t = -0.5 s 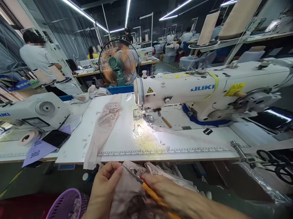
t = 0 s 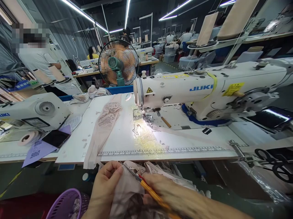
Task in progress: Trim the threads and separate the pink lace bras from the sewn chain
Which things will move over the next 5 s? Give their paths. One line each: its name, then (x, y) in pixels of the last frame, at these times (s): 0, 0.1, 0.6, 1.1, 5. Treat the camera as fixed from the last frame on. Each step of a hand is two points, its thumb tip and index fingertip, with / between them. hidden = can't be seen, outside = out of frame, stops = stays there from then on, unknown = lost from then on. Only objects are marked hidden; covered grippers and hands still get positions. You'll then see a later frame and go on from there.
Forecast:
red and orange scissors: (144, 184) (143, 181) (138, 166) (139, 164) (155, 181)
pink lace bra: (128, 195) (129, 194) (150, 211) (149, 211) (119, 201)
left hand: (128, 164)/(120, 173) (128, 163)/(120, 173) (133, 186)/(125, 191) (128, 179)/(122, 190) (108, 170)/(106, 175)

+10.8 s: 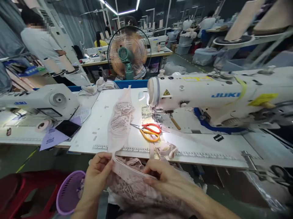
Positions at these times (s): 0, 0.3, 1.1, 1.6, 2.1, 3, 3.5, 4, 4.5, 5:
pink lace bra: (133, 186) (134, 188) (124, 163) (119, 166) (114, 168) (97, 174) (87, 185) (112, 186) stops
left hand: (113, 159)/(110, 158) (122, 163)/(121, 157) (116, 137)/(119, 129) (116, 142)/(119, 132) (99, 173)/(103, 163) (80, 172)/(83, 169) (78, 173)/(88, 173) (99, 178)/(97, 168) (96, 171)/(99, 163) (97, 170)/(99, 171)
right hand: (145, 181)/(145, 180) (149, 187)/(157, 191) (135, 152)/(139, 154) (135, 164)/(136, 165) (106, 177)/(106, 176) (82, 181)/(80, 171) (86, 172)/(76, 168) (100, 169)/(100, 171) (101, 167)/(105, 167) (104, 172)/(105, 174)

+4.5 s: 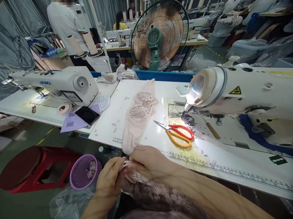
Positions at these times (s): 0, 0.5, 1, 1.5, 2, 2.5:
pink lace bra: (144, 190) (145, 191) (146, 189) (148, 180) (150, 178) (146, 174)
left hand: (121, 167)/(124, 160) (126, 168)/(129, 171) (123, 167)/(128, 170) (108, 172)/(106, 175) unknown
right hand: (127, 164)/(131, 165) (130, 170)/(131, 172) (133, 169)/(131, 170) (143, 167)/(132, 158) (136, 156)/(140, 159) (137, 152)/(137, 152)

